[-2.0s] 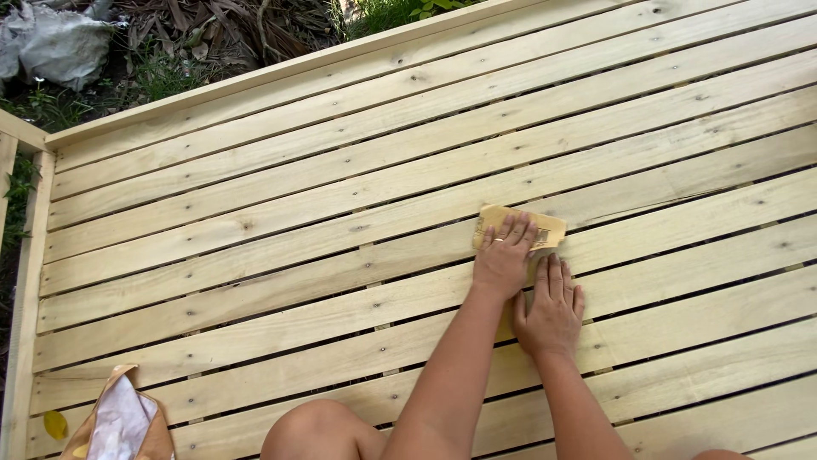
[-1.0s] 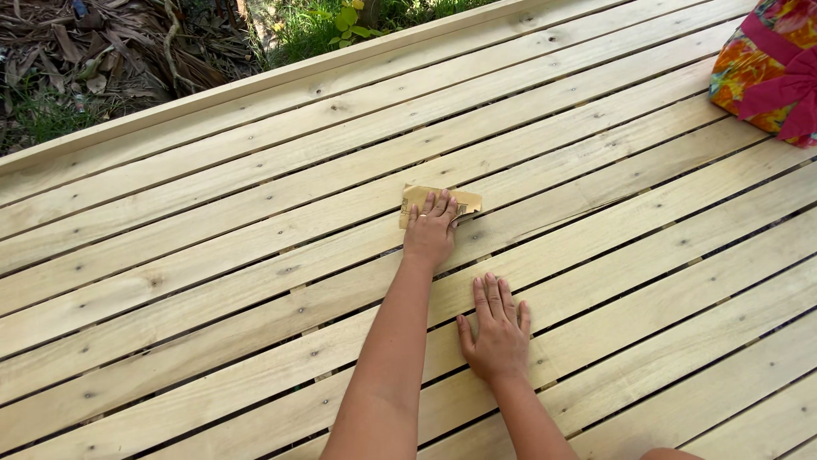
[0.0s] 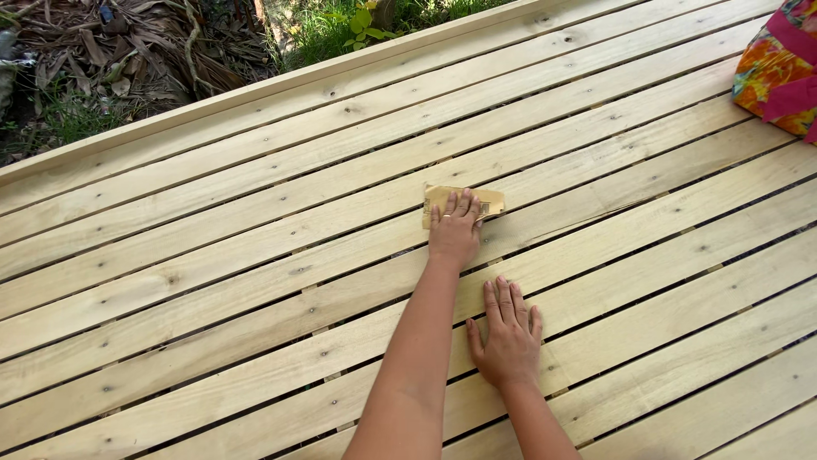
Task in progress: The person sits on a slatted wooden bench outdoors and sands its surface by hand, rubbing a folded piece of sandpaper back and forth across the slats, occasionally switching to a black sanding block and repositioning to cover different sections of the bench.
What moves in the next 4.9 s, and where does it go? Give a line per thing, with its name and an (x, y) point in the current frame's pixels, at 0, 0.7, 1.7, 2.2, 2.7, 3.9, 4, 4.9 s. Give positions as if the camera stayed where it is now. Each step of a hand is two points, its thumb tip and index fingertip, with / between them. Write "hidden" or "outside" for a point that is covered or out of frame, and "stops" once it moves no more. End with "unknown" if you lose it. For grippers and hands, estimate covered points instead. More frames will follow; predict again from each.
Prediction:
sandpaper piece with tan backing and black grit side: (461, 204) (329, 257) (435, 289) (511, 343) (445, 291) (374, 203) (380, 202) (587, 338)
left hand: (481, 217)/(479, 191) (353, 268)/(347, 242) (448, 293)/(447, 263) (510, 360)/(535, 316) (439, 305)/(464, 269) (380, 206)/(386, 204) (382, 202)/(387, 200) (591, 325)/(582, 311)
right hand: (471, 320)/(490, 282) (469, 329)/(488, 290) (540, 354)/(561, 306) (664, 456)/(711, 389) (550, 367)/(572, 304) (422, 290)/(429, 251) (423, 291)/(429, 251) (693, 420)/(753, 377)

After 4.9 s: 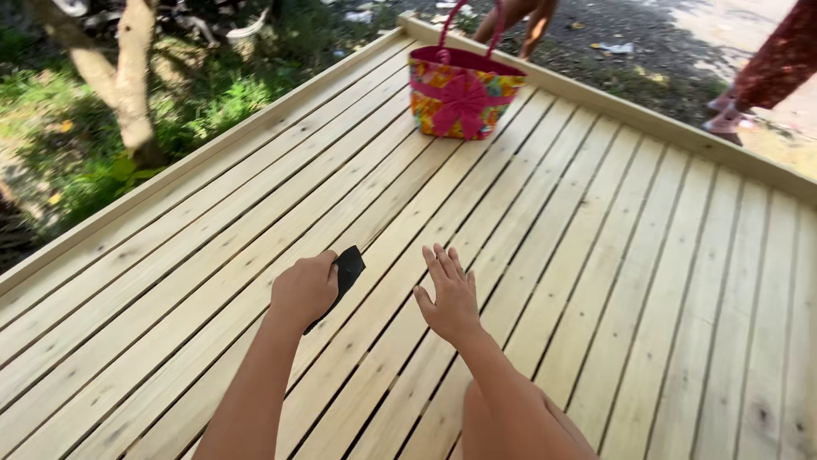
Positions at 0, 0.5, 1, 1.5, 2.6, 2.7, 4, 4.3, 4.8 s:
sandpaper piece with tan backing and black grit side: (340, 277) outside outside (563, 245) (240, 290) (238, 297) (254, 300) (271, 282) (263, 288)
left hand: (332, 268)/(332, 265) outside outside (555, 257)/(549, 253) (225, 295)/(234, 290) (222, 304)/(230, 302) (247, 305)/(256, 292) (267, 286)/(273, 275) (268, 283)/(272, 275)
right hand: (419, 288)/(428, 249) outside outside (566, 247)/(567, 239) (329, 301)/(333, 273) stops

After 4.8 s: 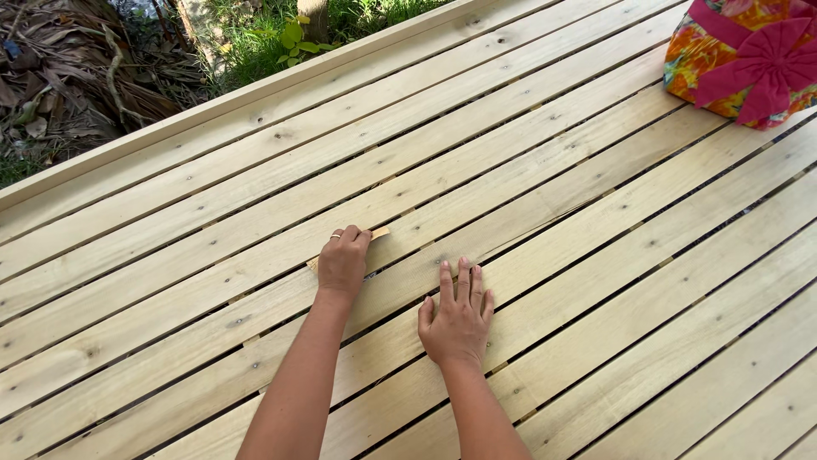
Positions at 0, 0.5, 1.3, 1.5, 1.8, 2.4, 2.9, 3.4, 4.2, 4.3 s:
sandpaper piece with tan backing and black grit side: (350, 248) (336, 254) (354, 245) (332, 257) (334, 257) (335, 258) (303, 273) (349, 248) (304, 272) (334, 259)
left hand: (357, 243)/(366, 235) (347, 251)/(356, 240) (365, 240)/(372, 233) (341, 252)/(350, 242) (347, 249)/(353, 241) (344, 251)/(352, 243) (312, 267)/(322, 255) (366, 241)/(369, 240) (316, 267)/(324, 258) (348, 251)/(351, 249)

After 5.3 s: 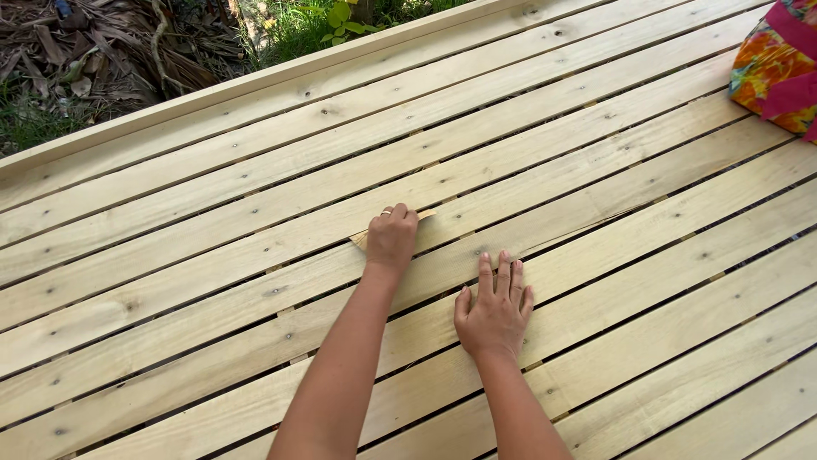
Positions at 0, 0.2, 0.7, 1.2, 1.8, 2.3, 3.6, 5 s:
sandpaper piece with tan backing and black grit side: (389, 229) (407, 224) (339, 249) (339, 249) (316, 259) (383, 233) (313, 262) (409, 226)
left hand: (407, 224)/(409, 220) (418, 220)/(421, 218) (349, 245)/(356, 237) (348, 246)/(355, 239) (287, 272)/(300, 264) (355, 244)/(364, 242) (285, 276)/(298, 263) (378, 236)/(387, 234)

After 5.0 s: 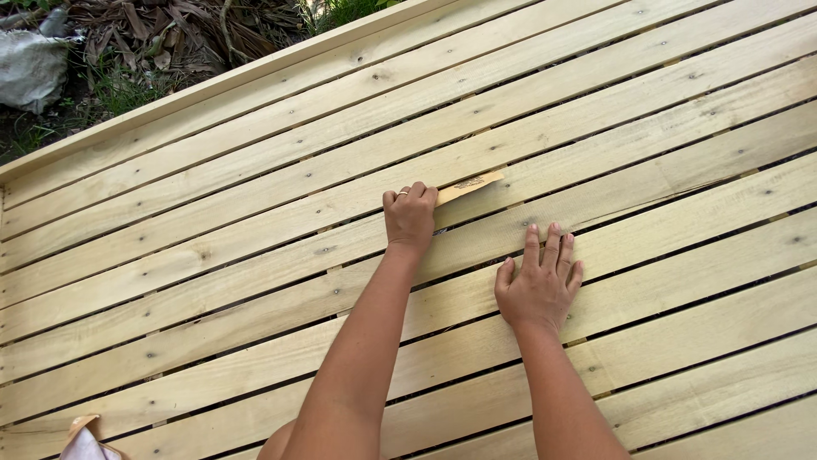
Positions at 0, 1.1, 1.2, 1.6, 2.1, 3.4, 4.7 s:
sandpaper piece with tan backing and black grit side: (453, 192) (432, 221) (434, 244) (487, 246) (438, 239) (454, 207) (466, 198)
left hand: (421, 201)/(431, 199) (401, 235)/(408, 234) (401, 258)/(411, 254) (456, 277)/(459, 270) (293, 276)/(266, 250) (284, 281)/(262, 253) (283, 282)/(261, 253)
right hand: (513, 262)/(536, 227) (513, 264)/(536, 229) (513, 263)/(538, 228) (496, 244)/(491, 236) (414, 257)/(407, 216) (435, 215)/(432, 189) (443, 217)/(437, 187)

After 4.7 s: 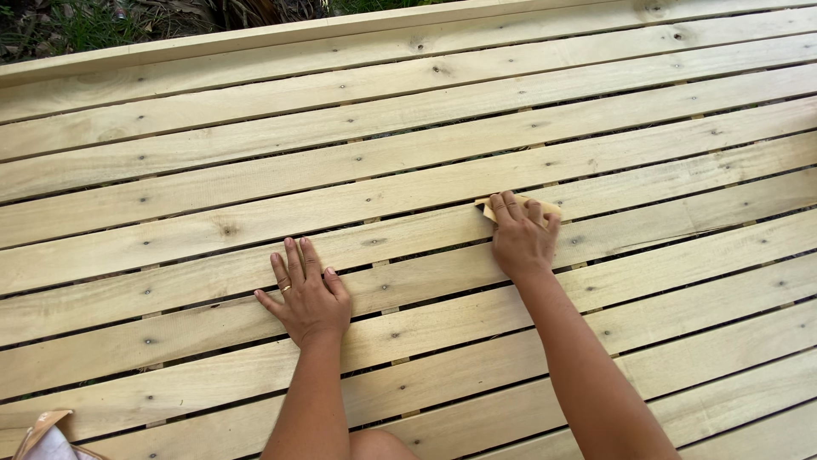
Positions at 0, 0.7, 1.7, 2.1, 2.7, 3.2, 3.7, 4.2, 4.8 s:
sandpaper piece with tan backing and black grit side: (518, 212) (519, 211) (396, 288) (633, 263) (622, 311) (450, 335) (523, 323) (525, 354) (520, 351)
left hand: (325, 272)/(303, 239) (326, 274)/(302, 240) (325, 276)/(300, 242) (325, 280)/(301, 246) (327, 285)/(301, 250) (364, 307)/(331, 282) (398, 315)/(354, 291) stops
right hand: (493, 227)/(489, 197) (498, 224)/(492, 198) (378, 325)/(367, 292) (585, 254)/(595, 225) (582, 309)/(584, 277) (425, 368)/(413, 335) (480, 328)/(484, 295) (484, 355)/(486, 319) (483, 359)/(483, 323)

